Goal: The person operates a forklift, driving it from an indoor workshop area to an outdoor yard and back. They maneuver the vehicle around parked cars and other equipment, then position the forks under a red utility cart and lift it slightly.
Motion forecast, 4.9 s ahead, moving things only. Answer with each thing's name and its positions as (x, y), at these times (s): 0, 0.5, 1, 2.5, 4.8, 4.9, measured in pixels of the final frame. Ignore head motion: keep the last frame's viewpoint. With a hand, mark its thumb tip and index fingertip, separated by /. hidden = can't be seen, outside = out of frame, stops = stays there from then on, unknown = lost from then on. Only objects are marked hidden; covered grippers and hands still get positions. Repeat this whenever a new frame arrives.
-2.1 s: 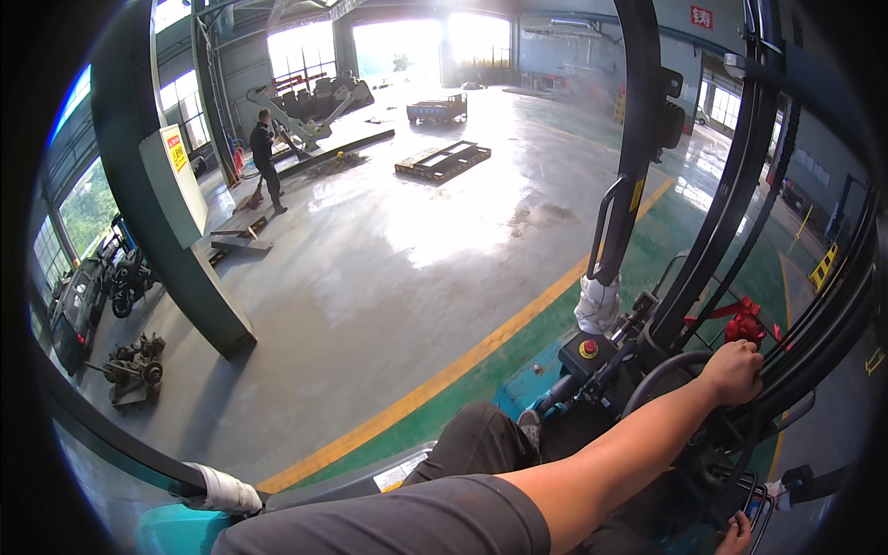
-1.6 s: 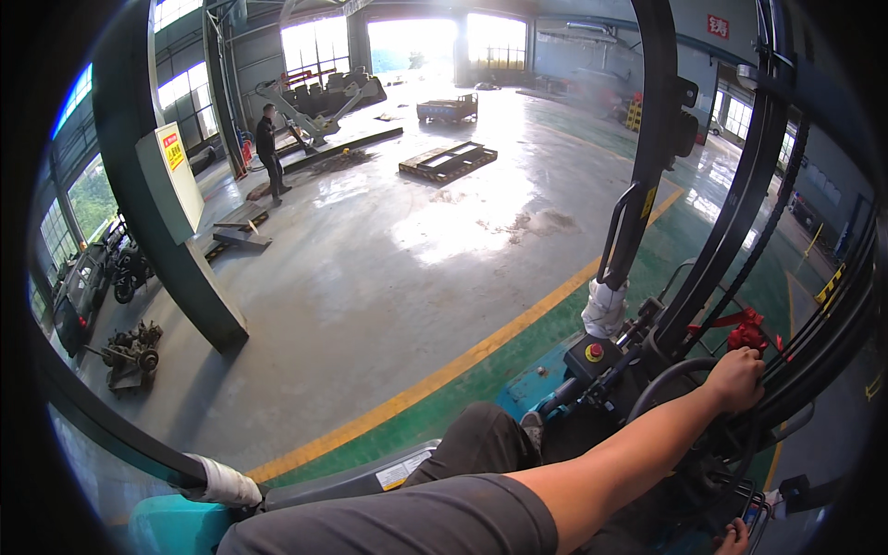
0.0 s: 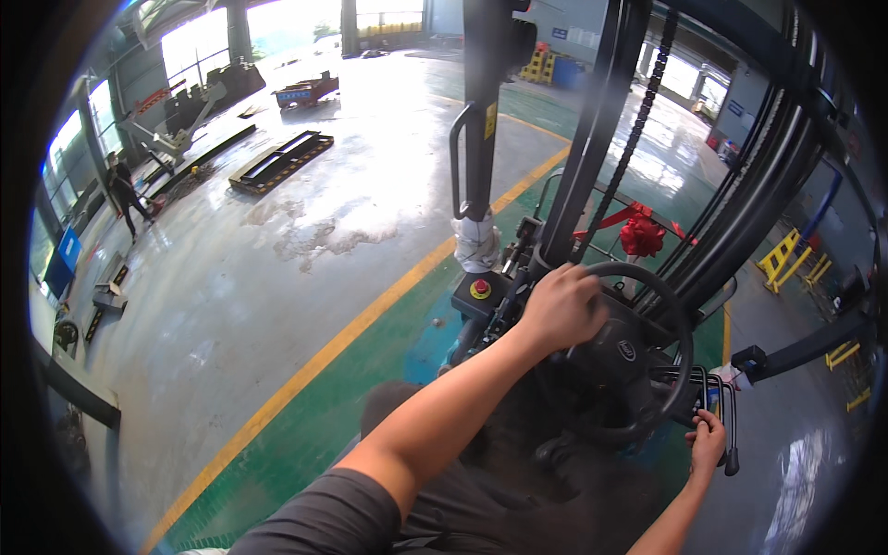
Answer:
black steering wheel: (615, 351) (618, 274) (630, 207) (578, 93) (418, 47) (416, 48)
teal and black forklift: (572, 347) (587, 265) (604, 199) (560, 97) (416, 49) (414, 49)
left hand: (605, 306)/(596, 301) (659, 216)/(653, 213) (638, 163)/(633, 162) (580, 92)/(578, 91) (420, 48)/(419, 48) (421, 47)/(421, 48)
right hand: (704, 424)/(701, 413) (704, 329)/(699, 322) (697, 254)/(694, 248) (614, 115)/(610, 111) (434, 50)/(433, 50) (432, 50)/(431, 50)

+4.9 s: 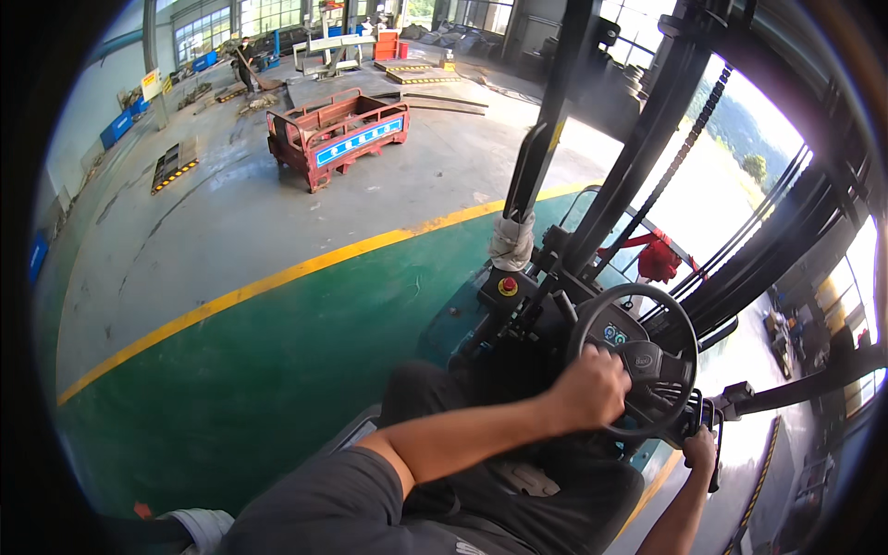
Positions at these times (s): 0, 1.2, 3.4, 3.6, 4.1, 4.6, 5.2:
black steering wheel: (633, 361) (669, 234) (661, 218) (695, 233) (697, 252) (691, 256) (686, 261)
teal and black forklift: (590, 347) (650, 235) (661, 312) (685, 326) (712, 272) (697, 265) (675, 263)
left hand: (623, 392)/(617, 387) (620, 229)/(614, 218) (678, 195)/(682, 184) (695, 257)/(691, 249) (721, 281)/(717, 280) (701, 212)/(692, 212) (649, 229)/(641, 228)
right hand: (689, 445)/(697, 434) (711, 278)/(706, 271) (685, 242)/(688, 235) (688, 245)/(689, 240) (709, 277)/(705, 261) (711, 280)/(708, 261) (715, 283)/(710, 264)

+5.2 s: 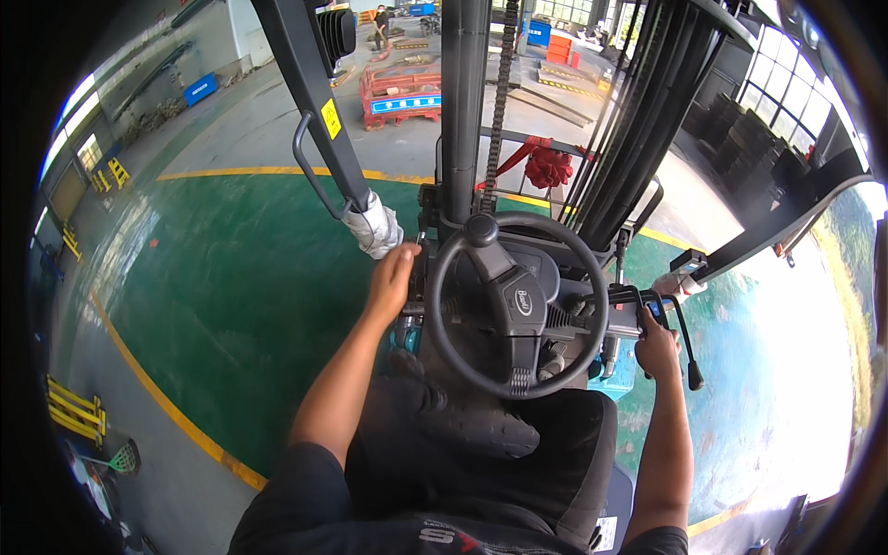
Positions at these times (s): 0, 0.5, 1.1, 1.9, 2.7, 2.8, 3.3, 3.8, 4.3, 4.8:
black steering wheel: (516, 304) (516, 304) (521, 309) (532, 314) (559, 293) (561, 301) (572, 349) hidden hidden hidden
teal and black forklift: (506, 305) (499, 301) (520, 313) (471, 323) (436, 406) (444, 400) (425, 428) hidden hidden hidden
left hand: (406, 251)/(416, 250) (429, 215)/(445, 206) (633, 288)/(618, 284) (562, 407)/(553, 407) (610, 393)/(601, 389) (600, 380)/(593, 377) (533, 458)/(533, 448) unknown
right hand: (646, 344)/(648, 307) (646, 346)/(645, 310) (650, 346)/(650, 309) (655, 354)/(652, 318) (485, 423)/(475, 400) (485, 421)/(474, 401) (525, 418)/(516, 395) unknown

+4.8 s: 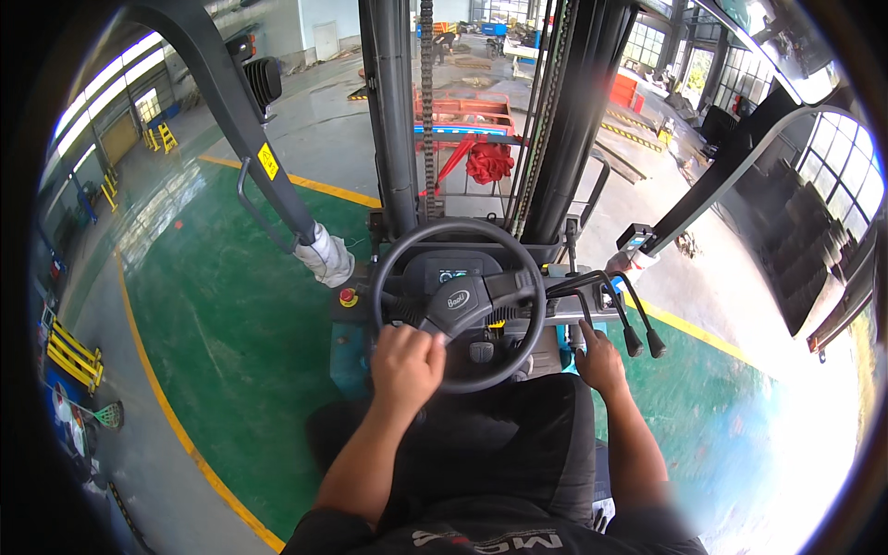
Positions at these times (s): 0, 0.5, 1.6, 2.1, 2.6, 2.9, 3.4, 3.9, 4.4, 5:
black steering wheel: (459, 304) (526, 311) (508, 332) (501, 324) (503, 322) (501, 324) (507, 328) (508, 329) (510, 327) (503, 325)
black hydraulic lift lever: (586, 312) (611, 312) (600, 322) (604, 303) (607, 300) (605, 298) (614, 303) stops
black hydraulic tilt lever: (620, 309) (620, 309) (620, 309) (620, 309) (620, 309) (620, 309) (624, 298) (630, 301) (636, 302) (640, 301)
long black hydraulic lever: (641, 309) (641, 309) (641, 309) (641, 309) (641, 309) (641, 309) (641, 309) (641, 309) (641, 309) (655, 273)
teal and black forklift: (469, 312) (542, 320) (513, 350) (511, 341) (514, 340) (510, 342) (515, 343) (516, 345) (518, 342) (511, 341)
left hand: (432, 342)/(420, 354) (614, 315)/(601, 318) (503, 366)/(497, 369) (485, 244)/(472, 248) (495, 239)/(483, 243) (523, 237)/(510, 243) (591, 339)/(581, 344) (551, 381)/(541, 384) (482, 264)/(469, 267) (527, 238)/(514, 239)
right hand: (580, 355)/(581, 323) (612, 342)/(602, 332) (596, 349)/(592, 341) (604, 322)/(599, 314) (607, 321)/(602, 313) (603, 320)/(600, 313) (615, 304)/(613, 298) (622, 293)/(620, 288) (627, 293)/(625, 288) (661, 275)/(652, 272)

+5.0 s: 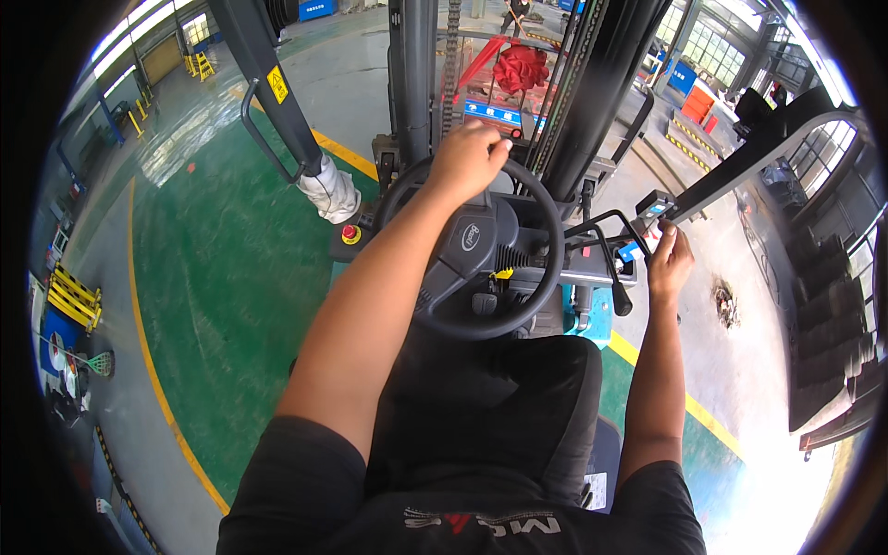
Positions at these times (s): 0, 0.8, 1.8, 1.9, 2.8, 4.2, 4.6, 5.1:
black steering wheel: (468, 243) (477, 240) (485, 244) (486, 245) (484, 244) (481, 238) (480, 232) (473, 226)
black hydraulic lift lever: (609, 259) (609, 259) (609, 259) (609, 259) (609, 259) (615, 251) (614, 241) (612, 234)
long black hydraulic lever: (669, 243) (665, 270) (668, 276) (669, 276) (666, 271) (663, 265) stops
left hand: (508, 144)/(494, 146) (471, 140)/(460, 144) (456, 152)/(443, 155) (456, 153)/(444, 158) (460, 150)/(447, 154) (455, 152)/(444, 154) (459, 146)/(449, 148) (449, 145)/(438, 148)
right hand: (672, 227)/(662, 224) (663, 265)/(661, 263) (666, 269)/(663, 268) (666, 270)/(663, 269) (665, 265)/(663, 262) (609, 286)/(625, 260) (610, 266)/(621, 251) (610, 255)/(620, 246)

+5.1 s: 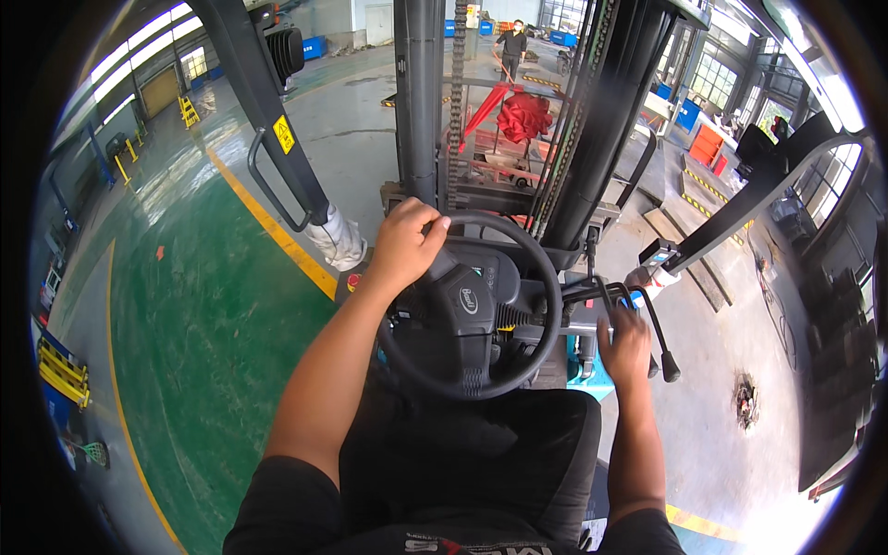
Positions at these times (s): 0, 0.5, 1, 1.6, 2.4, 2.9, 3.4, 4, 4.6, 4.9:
black steering wheel: (468, 304) (470, 306) (472, 306) (487, 309) (476, 307) (495, 305) (481, 311) (472, 310) stops
black hydraulic lift lever: (608, 302) (608, 319) (608, 319) (614, 324) (616, 308) (620, 301) (616, 306) (611, 312) stops
long black hydraulic lever: (658, 326) (661, 293) (657, 314) (659, 330) stops
red utility cart with blue sign: (502, 169) (502, 169) (502, 169) (527, 171) (520, 156) (537, 164) (528, 164) (511, 168) (504, 172) (503, 171)
left hand: (446, 223)/(436, 225) (446, 222)/(437, 224) (461, 216)/(452, 220) (471, 218)/(461, 220) (534, 226)/(519, 224) (459, 336)/(432, 339) (595, 301)/(572, 298) (431, 278)/(410, 283) (508, 226)/(492, 226) (506, 228)/(490, 227)
right hand: (605, 324)/(615, 314) (656, 283)/(654, 279) (652, 299)/(651, 298) (581, 378)/(609, 337) (587, 350)/(617, 312) (600, 338)/(623, 309) (601, 337)/(623, 310) (597, 328)/(616, 306) (599, 329)/(616, 308) (596, 337)/(615, 313)

